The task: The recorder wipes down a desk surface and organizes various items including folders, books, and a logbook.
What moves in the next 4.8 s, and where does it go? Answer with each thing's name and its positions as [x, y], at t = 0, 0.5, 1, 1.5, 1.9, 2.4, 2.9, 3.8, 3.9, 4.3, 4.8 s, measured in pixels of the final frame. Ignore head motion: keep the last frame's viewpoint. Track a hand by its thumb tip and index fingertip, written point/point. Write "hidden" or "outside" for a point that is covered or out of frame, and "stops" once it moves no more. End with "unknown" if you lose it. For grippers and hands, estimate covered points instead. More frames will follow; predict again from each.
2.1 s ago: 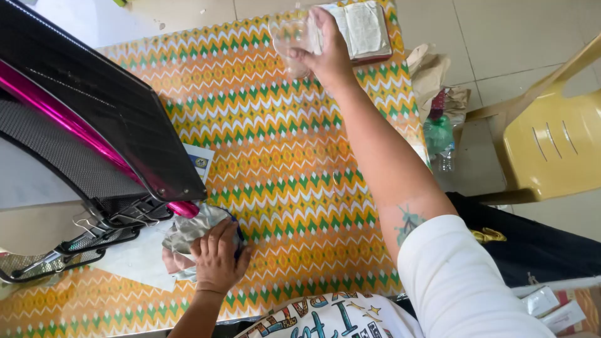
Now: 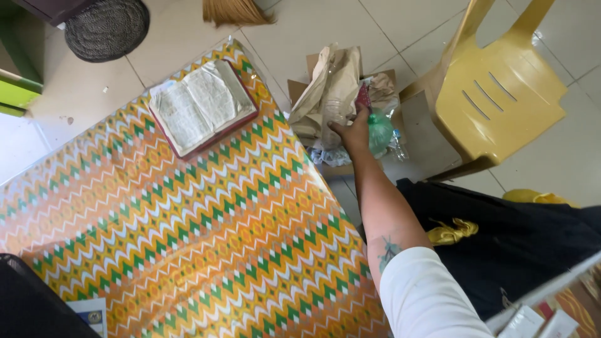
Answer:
clear plastic container: [336, 110] [341, 87] [341, 87] [341, 87] hidden hidden hidden hidden hidden hidden hidden
small green spray bottle: hidden hidden hidden outside outside outside outside [134, 321] [146, 337] outside outside
right hand: [329, 126]/[360, 103] [338, 120]/[351, 112] [328, 112]/[333, 101] [276, 259]/[275, 242] outside outside outside/[322, 321] [215, 225]/[185, 199] [223, 238]/[197, 214] [272, 276]/[274, 243] outside/[271, 326]

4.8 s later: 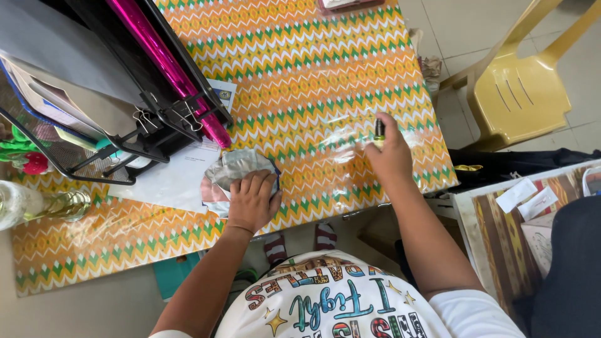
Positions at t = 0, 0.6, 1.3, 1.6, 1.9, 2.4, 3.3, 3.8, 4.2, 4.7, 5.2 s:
round grey and blue rag: [239, 180] [250, 179] [379, 158] [395, 137] [389, 155] [400, 168] [428, 125] [428, 113] [356, 126] [354, 109] [339, 70]
small green spray bottle: [379, 134] [441, 160] [544, 231] [551, 220] [551, 220] [551, 220] [551, 220] [551, 220] [551, 220] hidden hidden
left hand: [279, 193]/[273, 175] [280, 197]/[265, 175] [374, 188]/[381, 162] [387, 146]/[383, 140] [361, 139]/[379, 144] [346, 160]/[346, 151] [311, 192]/[303, 163] [308, 193]/[299, 163] [301, 198]/[288, 168] [299, 189]/[284, 160] [299, 191]/[285, 160]
right hand: [368, 145]/[381, 114] [412, 161]/[449, 140] [508, 223]/[544, 226] [486, 218]/[522, 214] [447, 164]/[440, 153] [432, 159]/[431, 145] [408, 117]/[425, 104] [400, 115]/[418, 95] [338, 148]/[338, 119] [336, 140]/[333, 108] [325, 88]/[329, 60]

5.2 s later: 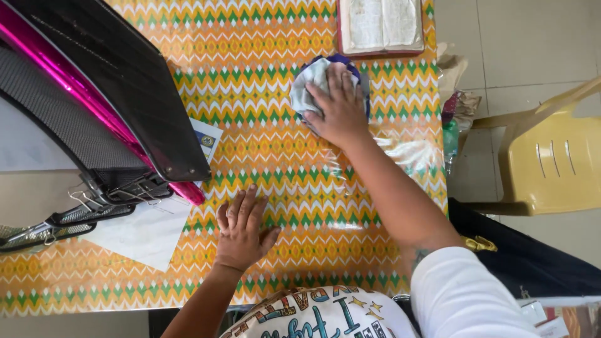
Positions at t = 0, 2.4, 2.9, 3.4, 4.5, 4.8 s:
round grey and blue rag: [329, 92] hidden [200, 85] [343, 87] [383, 199] [298, 136]
left hand: [278, 227]/[263, 196] [265, 211]/[254, 179] [253, 214]/[238, 183] [262, 218]/[243, 185] [249, 220]/[223, 193] [243, 230]/[216, 201]

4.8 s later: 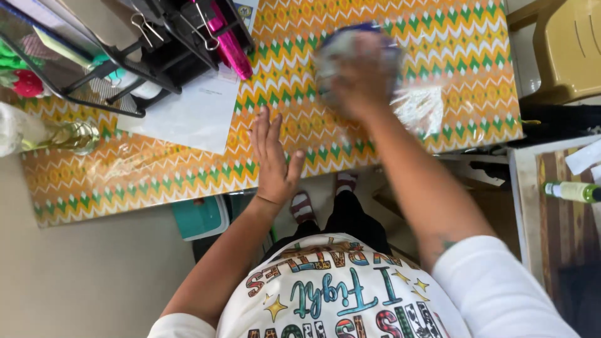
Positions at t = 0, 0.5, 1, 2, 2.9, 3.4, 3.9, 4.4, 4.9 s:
round grey and blue rag: [358, 66] [552, 83] [358, 122] [480, 32] [345, 114] [269, 111] [548, 70] [585, 57] [404, 3]
left hand: [302, 150]/[278, 116] [307, 157]/[290, 123] [307, 159]/[287, 127] [304, 164]/[276, 129] [251, 105]/[221, 73] [231, 71]/[219, 31] [308, 119]/[296, 84] [356, 149]/[359, 117] [348, 146]/[349, 116]
right hand: [334, 88]/[337, 65] [525, 98]/[534, 75] [364, 145]/[348, 133] [447, 43]/[454, 15] [335, 138]/[321, 121] [252, 147]/[237, 123] [517, 84]/[538, 62] [559, 43]/[546, 43] [390, 42]/[396, 16]

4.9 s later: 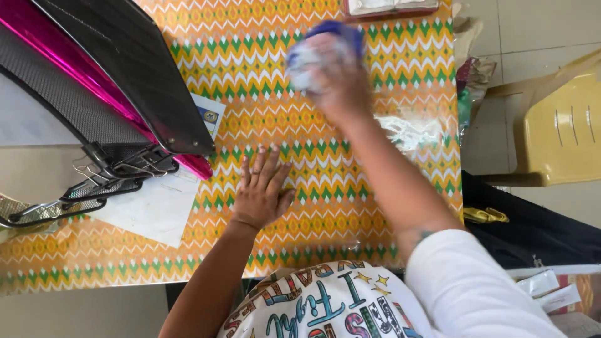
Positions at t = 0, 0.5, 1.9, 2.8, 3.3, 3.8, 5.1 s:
round grey and blue rag: [324, 56] [364, 26] hidden outside outside outside [462, 24]
left hand: [293, 192]/[288, 164] [294, 193]/[289, 165] [289, 192]/[285, 165] [284, 194]/[276, 168] [286, 189]/[281, 165] [287, 187]/[283, 163] [282, 182]/[276, 160]
right hand: [320, 90]/[318, 69] [362, 46]/[360, 31] unknown

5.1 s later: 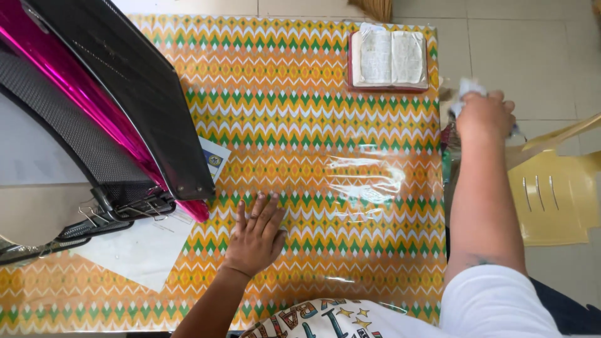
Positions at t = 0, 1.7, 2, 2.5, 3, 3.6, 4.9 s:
round grey and blue rag: [477, 103] [470, 81] [402, 63] [518, 126] [346, 35] [473, 123] [485, 216]
open book with red cover: [389, 58] [415, 57] [414, 69] stops
left hand: [283, 233]/[280, 209] [284, 232]/[285, 210] [284, 232]/[284, 210] [285, 233]/[284, 209] [297, 231]/[296, 208] [301, 221]/[301, 197] [421, 273]/[436, 235]
right hand: [461, 124]/[460, 110] [448, 67]/[467, 59] [402, 85]/[398, 70] [501, 121]/[502, 107] [348, 40]/[352, 28] [458, 143]/[461, 130] [471, 232]/[477, 221]

